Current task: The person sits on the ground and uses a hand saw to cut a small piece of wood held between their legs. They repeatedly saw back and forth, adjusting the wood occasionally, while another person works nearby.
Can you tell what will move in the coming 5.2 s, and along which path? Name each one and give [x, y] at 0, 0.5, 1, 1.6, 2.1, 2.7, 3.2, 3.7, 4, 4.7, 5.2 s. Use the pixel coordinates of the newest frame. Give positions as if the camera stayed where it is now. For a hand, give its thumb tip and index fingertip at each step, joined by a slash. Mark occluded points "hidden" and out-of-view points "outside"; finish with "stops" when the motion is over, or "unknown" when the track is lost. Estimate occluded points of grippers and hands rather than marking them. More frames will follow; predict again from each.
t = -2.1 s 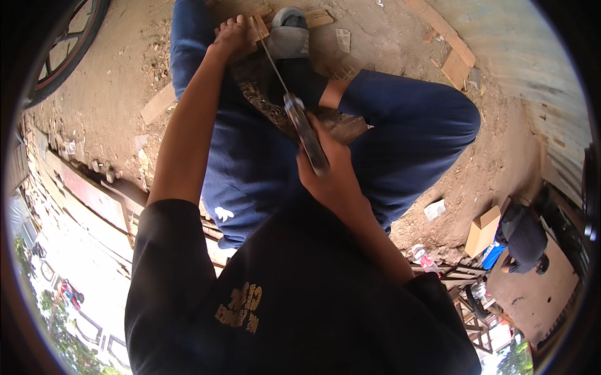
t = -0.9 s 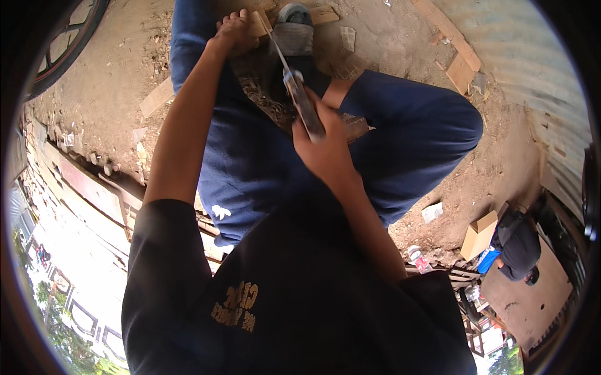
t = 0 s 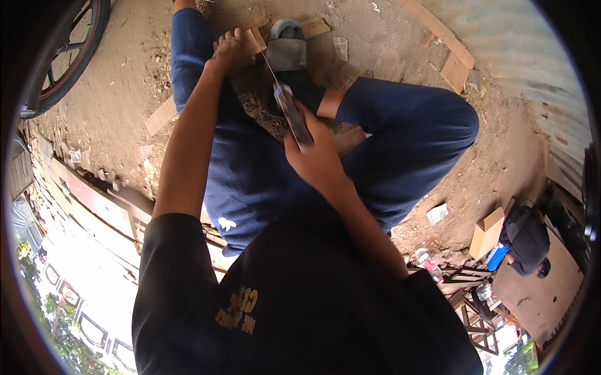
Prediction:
hand saw with dark handle: [280, 88] [297, 116] [278, 81] [287, 103] [292, 100] [302, 119] [324, 160] [302, 104] [315, 137] [316, 144] [295, 97]
right hand: [292, 133]/[293, 102] [307, 165]/[313, 132] [287, 127]/[293, 94] [298, 142]/[301, 112] [302, 144]/[305, 114] [321, 169]/[322, 130] [341, 216]/[344, 176] [329, 168]/[324, 130] [335, 189]/[333, 152] [331, 193]/[331, 155] [315, 153]/[313, 118]

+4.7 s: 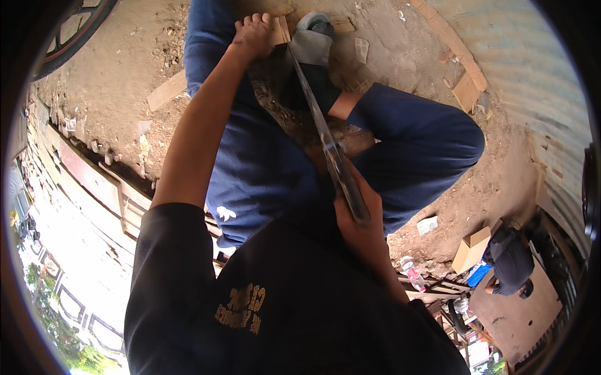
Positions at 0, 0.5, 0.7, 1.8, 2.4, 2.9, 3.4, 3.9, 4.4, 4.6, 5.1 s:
hand saw with dark handle: [329, 143] [314, 93] [324, 138] [311, 110] [299, 68] [301, 76] [318, 135] [314, 132] [302, 80] [316, 133] [301, 99]
left hand: [268, 45]/[264, 20] [270, 45]/[262, 22] [267, 42]/[257, 16] [247, 160]/[224, 134] [252, 158]/[231, 133] [247, 158]/[226, 133] [250, 165]/[227, 140] [249, 161]/[228, 137] [249, 160]/[226, 135] [247, 165]/[227, 140] [251, 166]/[230, 138]
right hand: [338, 194]/[343, 156] [326, 152]/[329, 117] [333, 178]/[341, 143] [318, 151]/[323, 120] [306, 108]/[306, 86] [306, 121]/[308, 95] [325, 178]/[329, 153] [323, 182]/[327, 151] [309, 131]/[311, 105] [323, 178]/[329, 148] [305, 141]/[311, 110]

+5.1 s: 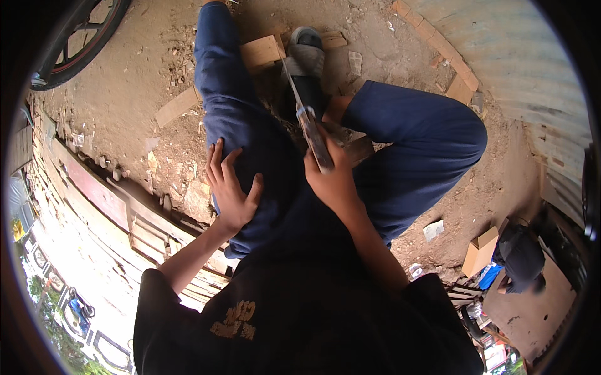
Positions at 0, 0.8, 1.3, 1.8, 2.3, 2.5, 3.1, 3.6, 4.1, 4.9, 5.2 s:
hand saw with dark handle: [301, 110] [293, 80] [290, 69] [307, 118] [305, 104] [293, 78] [298, 99] [285, 67] [301, 116] [301, 107] [296, 87]
left hand: [257, 175]/[237, 149] [259, 175]/[239, 149] [256, 173]/[235, 148] [255, 173]/[235, 148] [257, 176]/[239, 150] [254, 174]/[234, 150] [258, 175]/[239, 150] [255, 175]/[237, 151] [255, 172]/[237, 148] [246, 131]/[239, 106] [261, 71]/[265, 50]
right hand: [308, 149]/[312, 119] [299, 117]/[301, 96] [294, 108]/[294, 89] [310, 154]/[316, 120] [313, 150]/[316, 119] [297, 120]/[298, 90] [305, 145]/[310, 113] [292, 111]/[295, 84] [306, 163]/[316, 128] [305, 150]/[314, 119] [299, 126]/[306, 97]

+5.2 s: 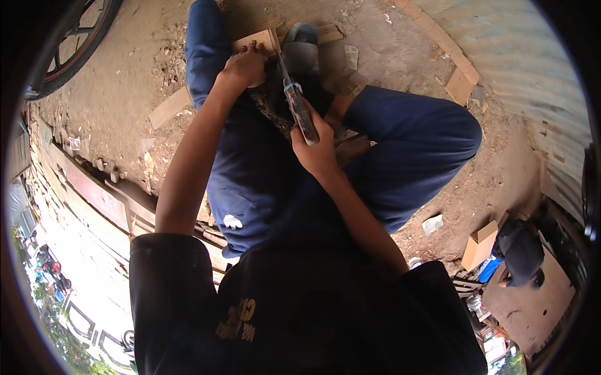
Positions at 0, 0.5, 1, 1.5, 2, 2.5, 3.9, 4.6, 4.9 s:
hand saw with dark handle: [289, 85] [292, 98] [292, 89] [285, 75] [292, 99] [282, 55] [285, 87] [291, 94] [280, 60]
left hand: [254, 68]/[258, 46] [255, 70]/[258, 47] [255, 62]/[258, 56] [197, 119]/[187, 102] [237, 161]/[214, 139] [239, 161]/[217, 139] [236, 160]/[215, 141] [234, 160]/[213, 141] [231, 158]/[210, 139]
right hand: [294, 125]/[300, 95] [298, 136]/[305, 106] [300, 129]/[305, 97] [292, 118]/[293, 89] [296, 133]/[300, 103] [285, 93]/[286, 70] [290, 128]/[293, 97] [293, 120]/[298, 92] [285, 96]/[287, 71]

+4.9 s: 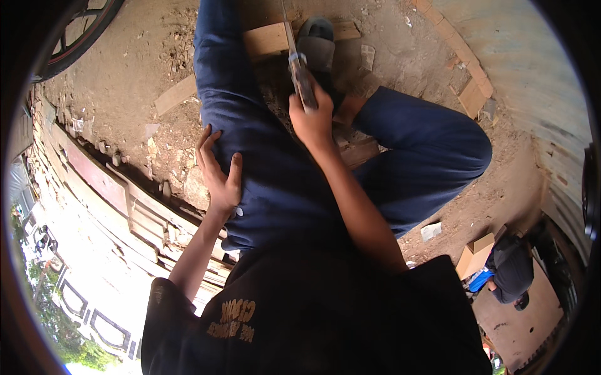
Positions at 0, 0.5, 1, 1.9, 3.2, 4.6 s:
hand saw with dark handle: [294, 56] [301, 93] [292, 51] [284, 50] [299, 75] [295, 58]
right hand: [297, 93]/[300, 68] [305, 134]/[310, 105] [294, 88]/[298, 61] [277, 91]/[288, 66] [302, 113]/[307, 84] [297, 95]/[299, 72]

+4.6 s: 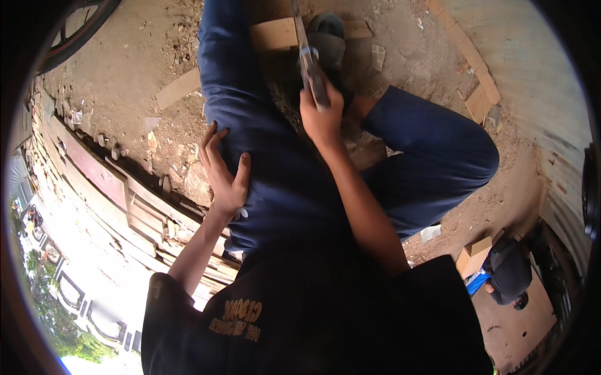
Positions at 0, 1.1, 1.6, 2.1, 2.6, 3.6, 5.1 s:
hand saw with dark handle: [306, 52] [304, 19] [305, 81] [306, 71] [296, 22] [308, 85] [309, 94]
right hand: [306, 89]/[310, 66] [302, 53]/[301, 52] [304, 125]/[317, 94] [301, 114]/[315, 85] [286, 69]/[298, 44] [307, 115]/[316, 86] [311, 128]/[318, 98]

